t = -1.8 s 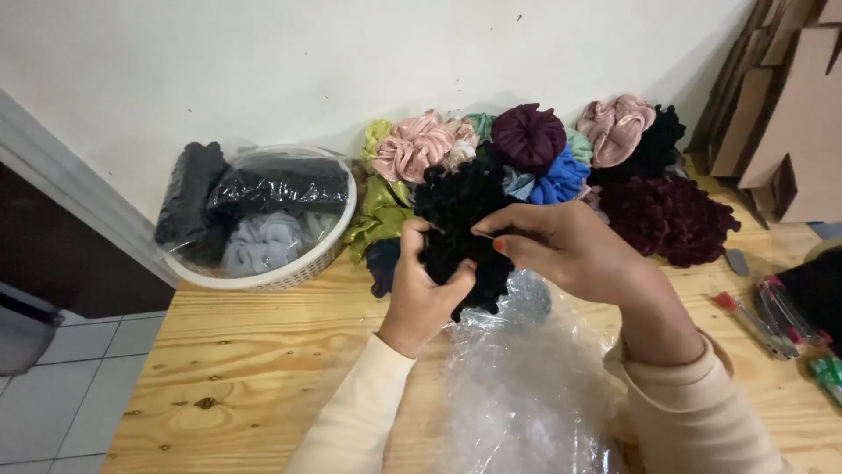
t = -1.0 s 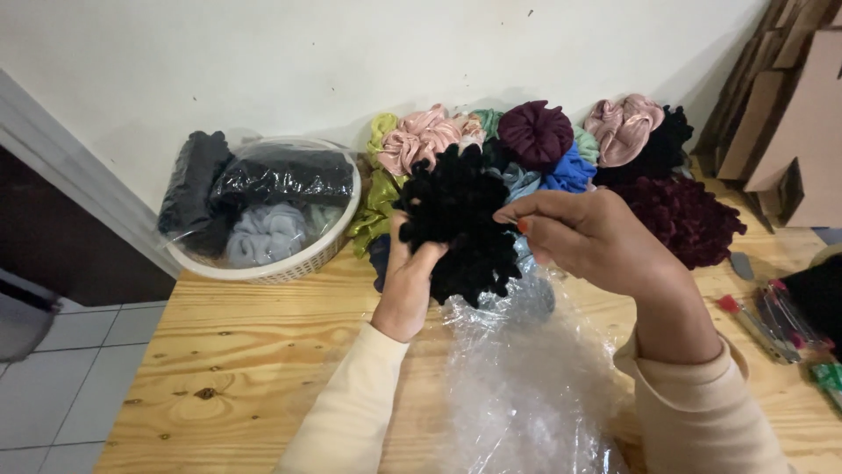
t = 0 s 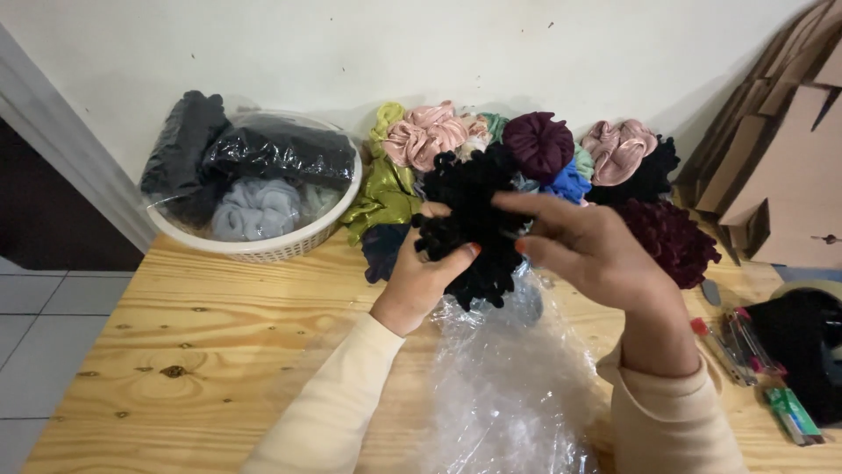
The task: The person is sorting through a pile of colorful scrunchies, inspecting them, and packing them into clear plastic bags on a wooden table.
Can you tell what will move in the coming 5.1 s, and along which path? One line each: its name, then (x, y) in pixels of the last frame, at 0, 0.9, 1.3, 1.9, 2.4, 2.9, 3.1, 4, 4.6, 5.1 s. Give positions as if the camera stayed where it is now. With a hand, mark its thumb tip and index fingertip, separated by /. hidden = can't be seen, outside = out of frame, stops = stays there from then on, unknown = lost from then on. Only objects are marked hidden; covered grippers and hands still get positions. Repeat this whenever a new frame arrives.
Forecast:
small metal tweezers: (513, 233) (508, 246) (526, 229) (493, 256) (510, 225) (512, 228) (513, 223) (522, 229) (505, 242) (499, 259)
left hand: (478, 246)/(457, 220) (477, 250)/(455, 233) (469, 249)/(449, 231) (461, 231)/(442, 216) (472, 249)/(452, 222) (469, 250)/(455, 224) (472, 257)/(464, 227) (465, 247)/(456, 216) (466, 240)/(456, 215) (466, 234)/(460, 202)
right hand: (526, 251)/(499, 206) (526, 256)/(504, 231) (539, 238)/(510, 215) (503, 265)/(479, 226) (530, 237)/(509, 206) (529, 239)/(511, 212) (533, 236)/(510, 208) (533, 245)/(512, 208) (517, 254)/(496, 236) (510, 262)/(482, 231)

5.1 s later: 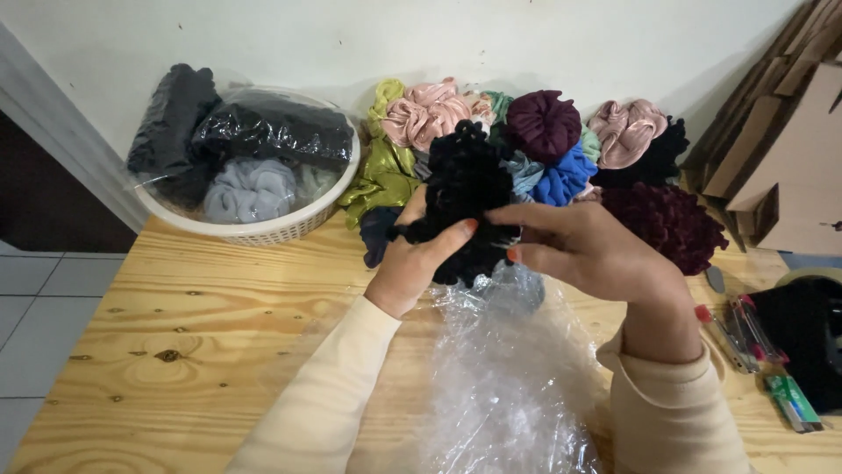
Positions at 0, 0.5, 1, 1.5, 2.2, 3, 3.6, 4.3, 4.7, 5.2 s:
black ruffled velvet scrunchie: (463, 200) (471, 208) (472, 207) (470, 214) (467, 215) (470, 218) (489, 228) (472, 219) (482, 219) (473, 212)
small metal tweezers: (505, 245) (508, 224) (515, 227) (514, 220) (512, 216) (527, 207) (531, 212) (526, 217) (521, 218) (508, 214)
left hand: (471, 219)/(466, 185) (473, 233)/(470, 205) (473, 234)/(456, 198) (471, 225)/(457, 198) (445, 227)/(442, 185) (463, 230)/(445, 200) (478, 253)/(467, 213) (458, 235)/(451, 209) (463, 240)/(453, 160) (456, 249)/(470, 216)
right hand: (517, 249)/(488, 216) (521, 227)/(498, 221) (522, 235)/(495, 199) (527, 230)/(501, 205) (528, 233)/(501, 200) (546, 216)/(518, 209) (553, 227)/(528, 211) (548, 233)/(523, 211) (534, 231)/(510, 201) (525, 227)/(504, 203)

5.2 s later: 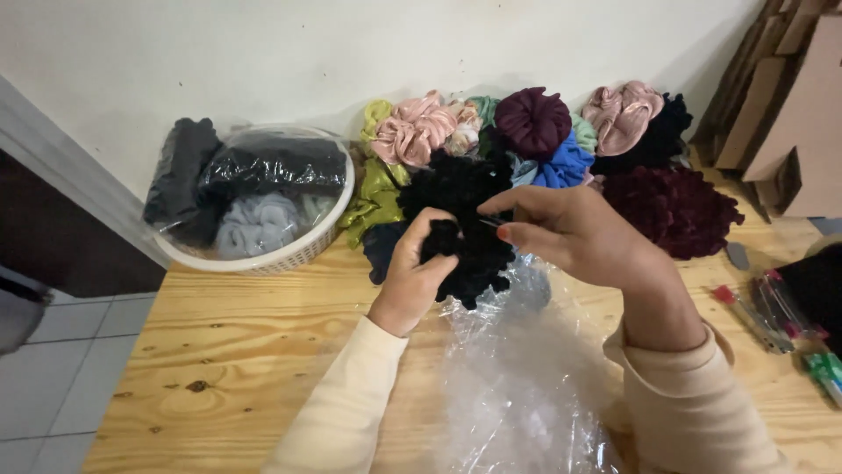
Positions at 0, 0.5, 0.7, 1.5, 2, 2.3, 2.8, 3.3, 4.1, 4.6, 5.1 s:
black ruffled velvet scrunchie: (462, 221) (462, 216) (460, 214) (455, 222) (454, 225) (455, 227) (455, 225) (462, 227) (413, 172) (461, 190) (473, 196)
small metal tweezers: (491, 221) (502, 218) (502, 212) (495, 225) (505, 220) (492, 231) (491, 232) (496, 217) (528, 164) (509, 195) (508, 198)
left hand: (450, 258)/(458, 225) (456, 255)/(463, 234) (457, 254)/(464, 235) (464, 230)/(455, 232) (446, 236)/(416, 178) (450, 238)/(436, 192) (452, 238)/(432, 222) (462, 246)/(445, 210) (409, 136)/(388, 165) (458, 202)/(435, 186) (478, 217)/(453, 185)
right hand: (507, 232)/(486, 210) (518, 232)/(493, 218) (519, 224)/(495, 204) (513, 235)/(493, 210) (520, 233)/(498, 218) (511, 239)/(484, 204) (502, 237)/(479, 230) (511, 219)/(487, 213) (544, 174)/(521, 143) (525, 202)/(499, 178) (524, 205)/(496, 189)

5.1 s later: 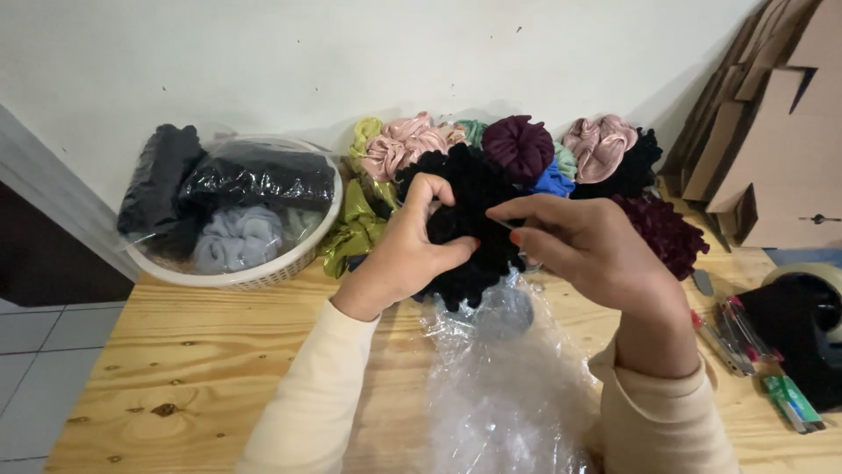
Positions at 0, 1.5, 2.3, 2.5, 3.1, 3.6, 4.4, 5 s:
black ruffled velvet scrunchie: (468, 220) (481, 216) (477, 215) (468, 220) (478, 217) (477, 220) (478, 206) (490, 199)
small metal tweezers: (504, 224) (527, 207) (514, 214) (512, 217) (516, 209) (510, 225) stops
left hand: (472, 241)/(448, 208) (476, 247)/(457, 196) (472, 232)/(462, 190) (473, 207)/(440, 195) (478, 227)/(456, 180) (475, 238)/(472, 201) (479, 222)/(456, 215) (487, 231)/(456, 226)
right hand: (520, 232)/(492, 214) (545, 213)/(519, 199) (532, 224)/(508, 210) (531, 231)/(506, 213) (535, 227)/(515, 198) (527, 243)/(504, 213) (532, 224)/(505, 211) (529, 227)/(500, 209)

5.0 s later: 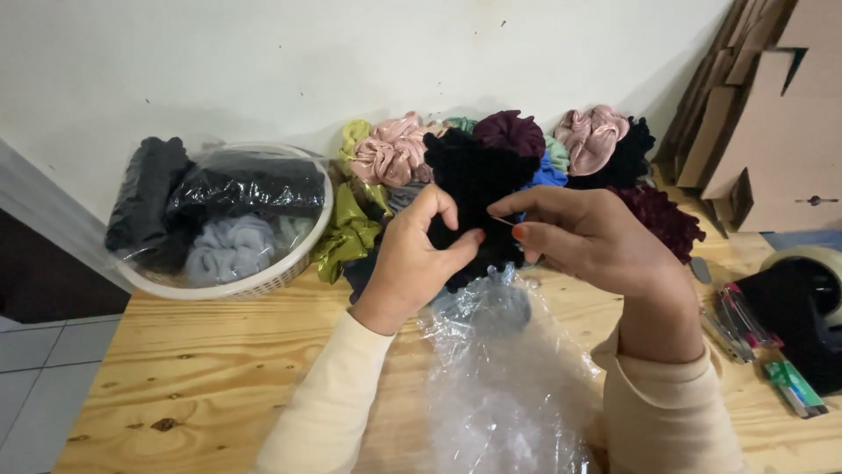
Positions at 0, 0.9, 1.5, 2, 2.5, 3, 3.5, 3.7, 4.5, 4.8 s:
black ruffled velvet scrunchie: (479, 200) (481, 208) (457, 209) (466, 217) (469, 207) (463, 200) (459, 206) stops
small metal tweezers: (505, 221) (515, 202) (506, 227) (531, 194) (494, 256) (500, 218) (511, 217) (503, 221) (486, 253) (502, 218)
left hand: (478, 232)/(446, 229) (480, 234)/(444, 230) (464, 228)/(417, 175) (445, 231)/(432, 189) (468, 220)/(434, 222) (470, 233)/(437, 206) (450, 226)/(425, 204) (448, 229)/(426, 206) (429, 186)/(420, 154) (450, 229)/(422, 207)
right hand: (519, 226)/(490, 210) (528, 204)/(505, 198) (522, 234)/(490, 203) (548, 211)/(518, 165) (511, 264)/(480, 238) (522, 233)/(495, 214) (533, 225)/(496, 202) (526, 228)/(496, 215) (505, 261)/(478, 235) (522, 227)/(493, 210)

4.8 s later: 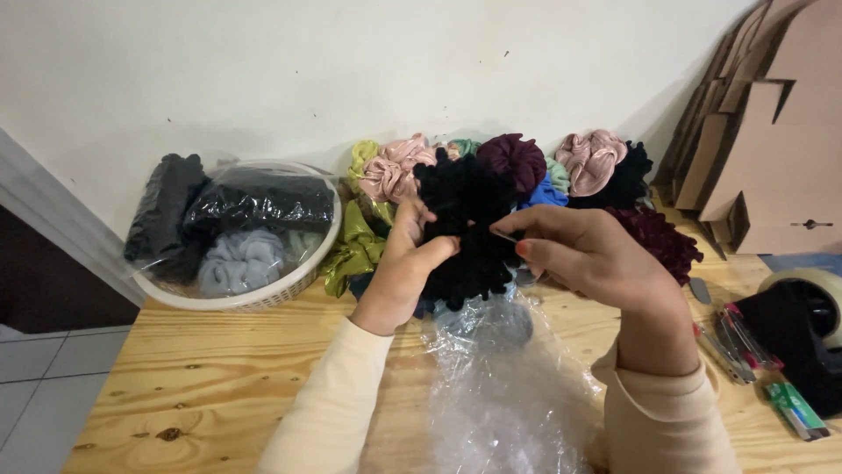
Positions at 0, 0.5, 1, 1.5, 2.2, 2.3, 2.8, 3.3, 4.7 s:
black ruffled velvet scrunchie: (468, 226) (474, 230) (466, 227) (459, 228) (449, 222) (456, 216) (453, 217) (471, 237) (469, 234)
small metal tweezers: (505, 236) (502, 232) (513, 221) (507, 232) (499, 235) (487, 244) (494, 236) (504, 231) (514, 226)
left hand: (455, 246)/(428, 224) (451, 263)/(449, 231) (435, 255)/(437, 208) (460, 238)/(438, 197) (447, 230)/(435, 198) (451, 222)/(442, 199) (471, 249)/(446, 238) (445, 251)/(454, 179) (443, 252)/(456, 231)
right hand: (524, 244)/(497, 228) (517, 241)/(494, 227) (531, 238)/(509, 202) (525, 245)/(499, 218) (519, 246)/(490, 218) (504, 259)/(479, 229) (515, 254)/(488, 227) (524, 247)/(500, 203) (530, 240)/(507, 218)

